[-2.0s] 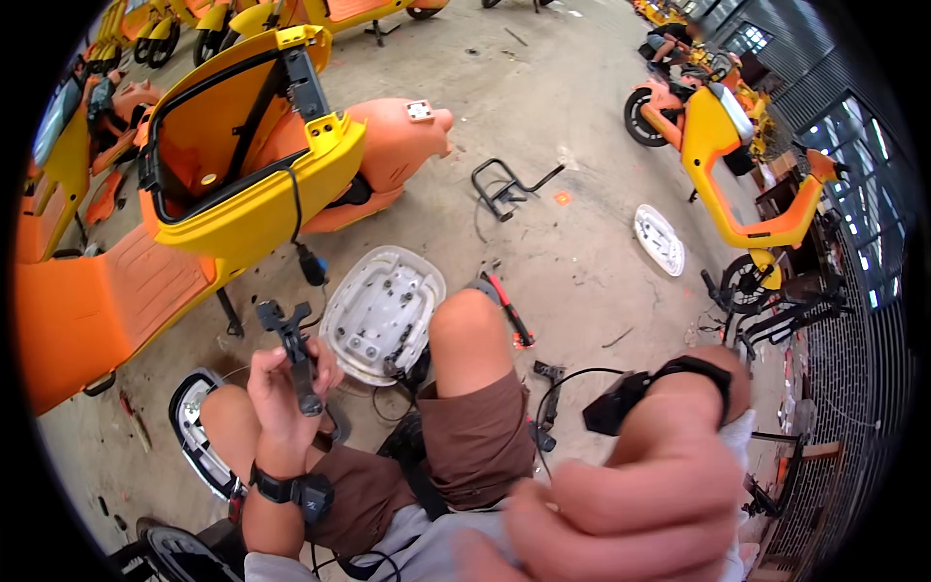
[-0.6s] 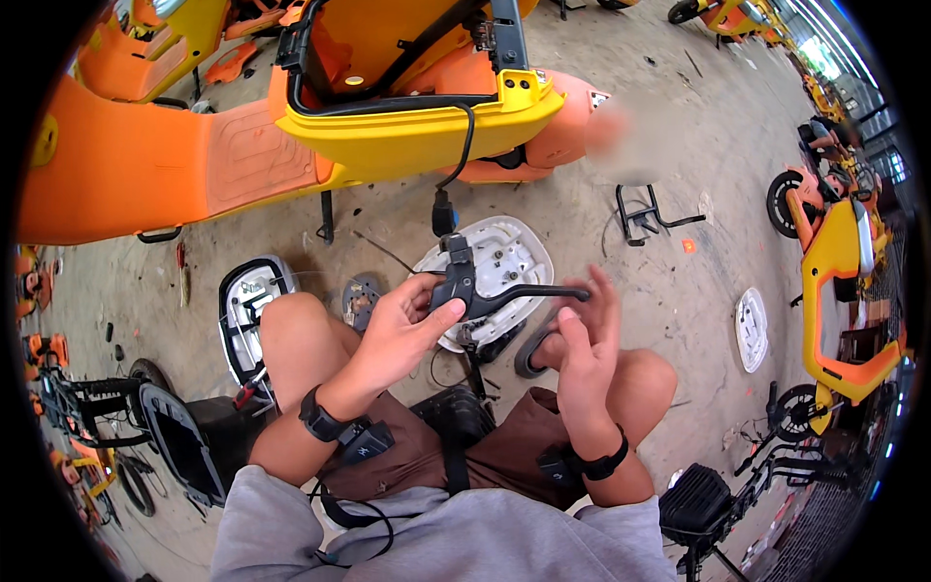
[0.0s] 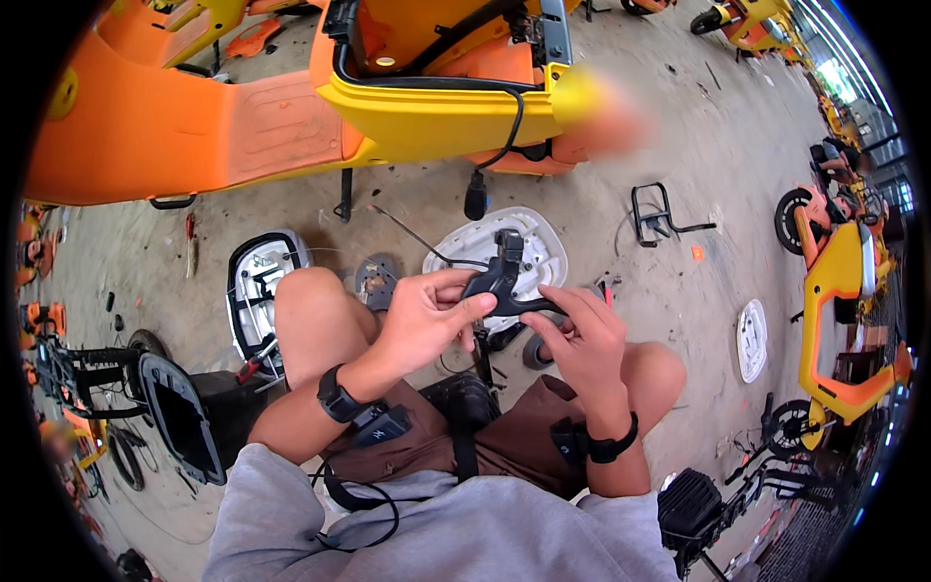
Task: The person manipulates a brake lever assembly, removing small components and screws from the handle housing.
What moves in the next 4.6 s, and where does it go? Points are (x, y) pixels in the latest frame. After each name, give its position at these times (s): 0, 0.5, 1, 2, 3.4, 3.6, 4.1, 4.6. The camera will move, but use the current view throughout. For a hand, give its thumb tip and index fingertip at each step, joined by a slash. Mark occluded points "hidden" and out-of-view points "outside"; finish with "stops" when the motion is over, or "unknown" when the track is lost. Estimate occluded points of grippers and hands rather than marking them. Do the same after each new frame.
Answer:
black brake lever assembly with cable: (498, 288) (492, 318) (492, 309) (512, 305) (492, 310) (491, 299) (487, 289) (493, 304)
left hand: (489, 298)/(490, 287) (478, 324)/(483, 315) (475, 293)/(480, 308) (466, 317)/(462, 302) (477, 315)/(483, 295) (482, 302)/(490, 289) (472, 294)/(479, 275) (478, 329)/(478, 292)
right hand: (529, 320)/(547, 293) (523, 348)/(547, 320) (518, 338)/(550, 315) (539, 339)/(565, 323) (526, 337)/(552, 317) (520, 328)/(546, 310) (517, 338)/(556, 247) (503, 346)/(514, 251)

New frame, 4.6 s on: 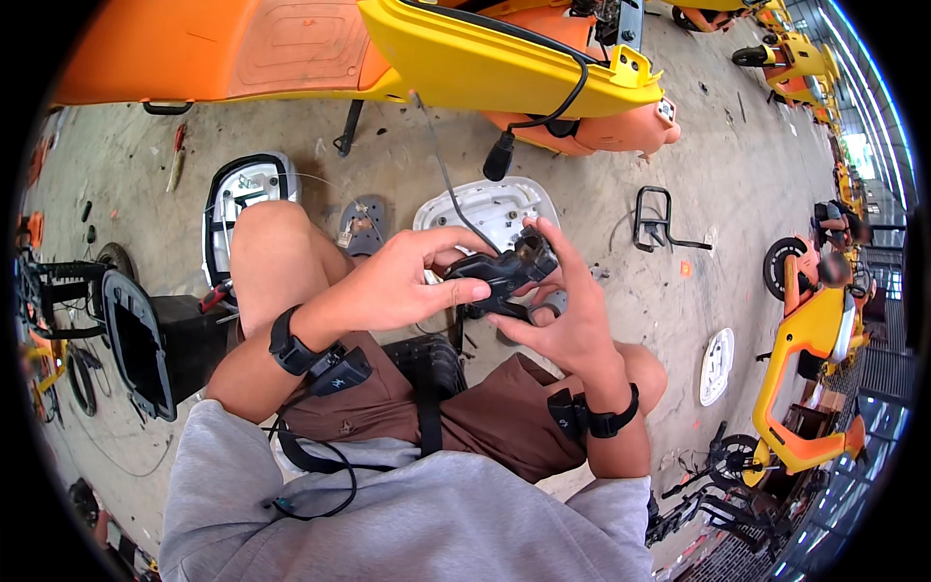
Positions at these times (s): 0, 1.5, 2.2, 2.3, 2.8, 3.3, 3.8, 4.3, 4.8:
black brake lever assembly with cable: (503, 274) (522, 294) (521, 294) (521, 294) (517, 294) (514, 296) (525, 274) (522, 256) (507, 250)
left hand: (483, 298)/(488, 257) (477, 304)/(501, 272) (474, 304)/(496, 273) (474, 305)/(496, 272) (474, 309)/(492, 274) (477, 312)/(482, 271) (482, 279)/(470, 234) (511, 294)/(471, 189) (516, 284)/(486, 197)
right hand: (502, 319)/(539, 222) (542, 336)/(569, 251) (544, 334)/(569, 254) (542, 335)/(566, 254) (532, 331)/(556, 256) (524, 338)/(547, 255) (532, 309)/(573, 244) (512, 286)/(562, 235) (502, 286)/(544, 240)

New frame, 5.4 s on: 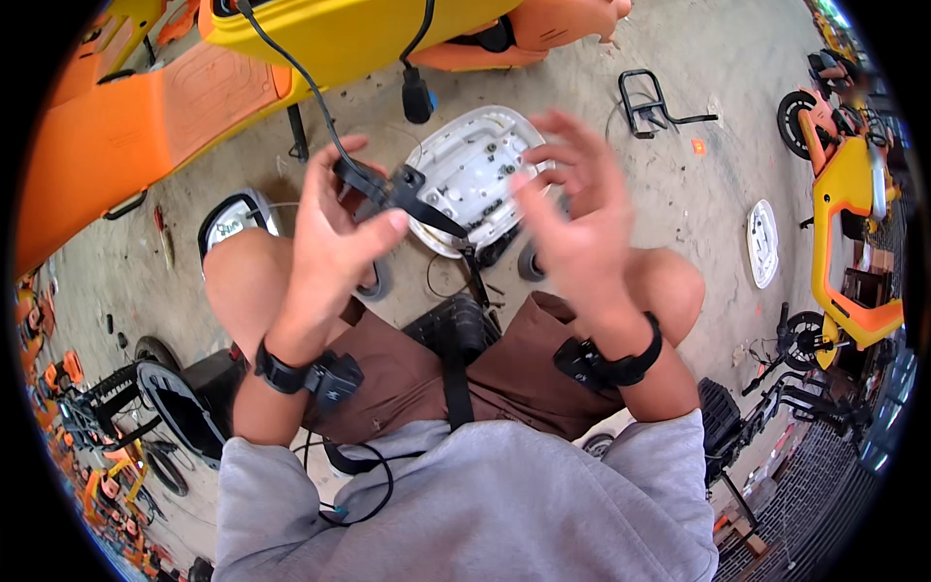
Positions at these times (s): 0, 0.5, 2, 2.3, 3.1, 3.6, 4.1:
black brake lever assembly with cable: (390, 194) (454, 238) (450, 228) (443, 226) (422, 227) (432, 247) (431, 256)
left hand: (406, 216)/(366, 143) (471, 266)/(460, 192) (461, 245)/(461, 178) (459, 243)/(453, 180) (444, 234)/(432, 187) (472, 298)/(437, 179) (465, 309)/(440, 184)
right hand: (518, 185)/(549, 116) (514, 245)/(493, 207) (489, 273)/(491, 232) (491, 268)/(493, 228) (476, 259)/(472, 222) (468, 287)/(471, 248) (482, 288)/(473, 253)

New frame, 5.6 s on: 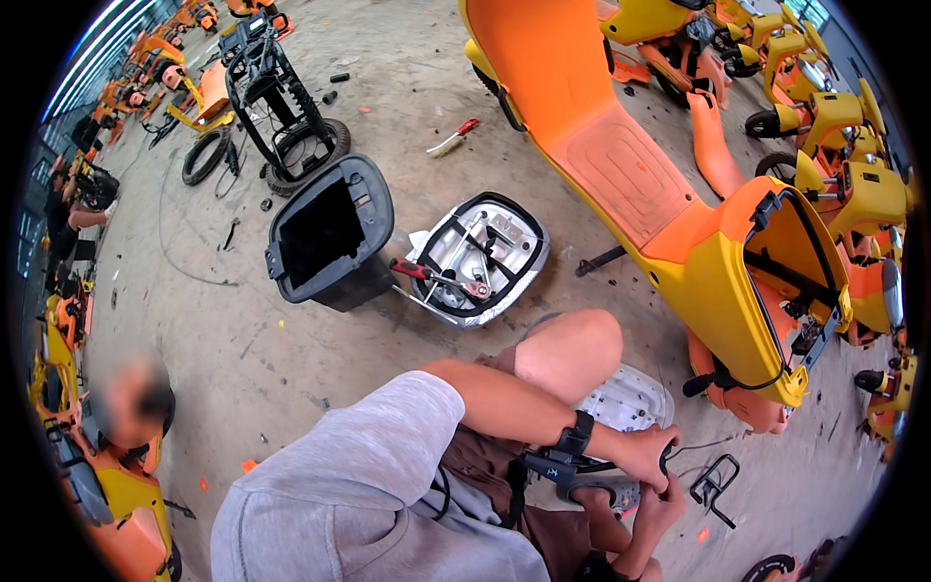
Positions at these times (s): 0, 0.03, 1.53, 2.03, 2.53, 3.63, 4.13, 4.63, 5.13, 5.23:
left hand: (657, 487)/(673, 439) (658, 485)/(672, 438) (647, 494)/(690, 435) (657, 450)/(676, 429) (651, 458)/(671, 441) (656, 449)/(680, 433) (653, 440)/(679, 429) (664, 441)/(683, 431) (680, 433)/(677, 433) (683, 434)/(681, 431)
right hand: (647, 481)/(658, 473) (645, 481)/(657, 473) (645, 464)/(638, 460) (667, 463)/(661, 457) (664, 464)/(660, 459) (662, 480)/(657, 463) (661, 483)/(655, 462) (669, 478)/(649, 469) (659, 470)/(637, 476) (657, 469)/(635, 472)

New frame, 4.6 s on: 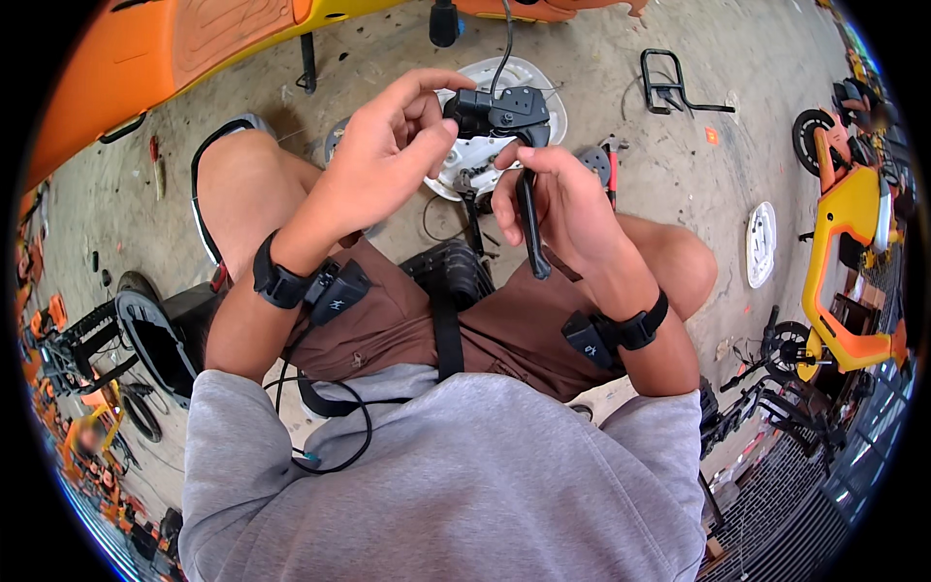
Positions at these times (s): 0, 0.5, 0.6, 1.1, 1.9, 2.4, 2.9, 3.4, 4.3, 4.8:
black brake lever assembly with cable: (511, 115) (505, 124) (510, 122) (503, 142) (572, 130) (643, 141) (640, 146) (597, 156) (542, 140) (530, 128)
left hand: (448, 128)/(467, 88) (451, 99)/(468, 98) (452, 96)/(468, 91) (482, 183)/(485, 90) (582, 158)/(528, 117) (639, 180)/(608, 125) (646, 188)/(623, 116) (587, 196)/(608, 109) (526, 169)/(542, 97) (526, 165)/(529, 90)
right hand: (529, 150)/(498, 166) (507, 155)/(495, 188) (496, 160)/(485, 188) (488, 162)/(468, 156) (543, 165)/(546, 148) (623, 176)/(599, 154) (612, 168)/(599, 148) (564, 146)/(541, 128) (571, 153)/(585, 120) (531, 150)/(556, 127)

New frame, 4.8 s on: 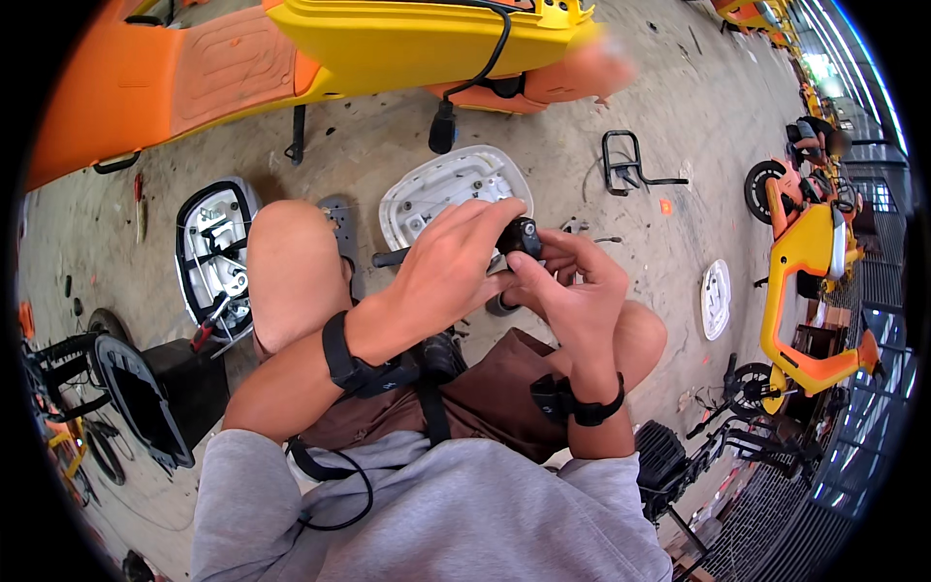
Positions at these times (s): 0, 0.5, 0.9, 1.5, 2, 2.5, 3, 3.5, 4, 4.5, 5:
black brake lever assembly with cable: (516, 240) (517, 245) (503, 235) (461, 198) (389, 166) (371, 181) (380, 184) (401, 188) (399, 186) (392, 197) (428, 174)
left hand: (511, 270)/(521, 212) (510, 272)/(531, 218) (490, 262)/(506, 206) (473, 228)/(452, 161) (404, 192)/(368, 132) (368, 205)/(341, 141) (376, 209)/(356, 143) (398, 213)/(378, 148) (395, 210)/(378, 147) (393, 219)/(366, 156) (420, 195)/(402, 143)
right hand: (517, 259)/(536, 237) (534, 249)/(547, 228) (506, 256)/(528, 220) (593, 233)/(577, 221) (519, 208)/(508, 207) (467, 320)/(476, 319) (463, 340)/(466, 332) (461, 340)/(463, 334) (467, 341)/(470, 336) (461, 319)/(466, 317) (564, 190)/(563, 203)

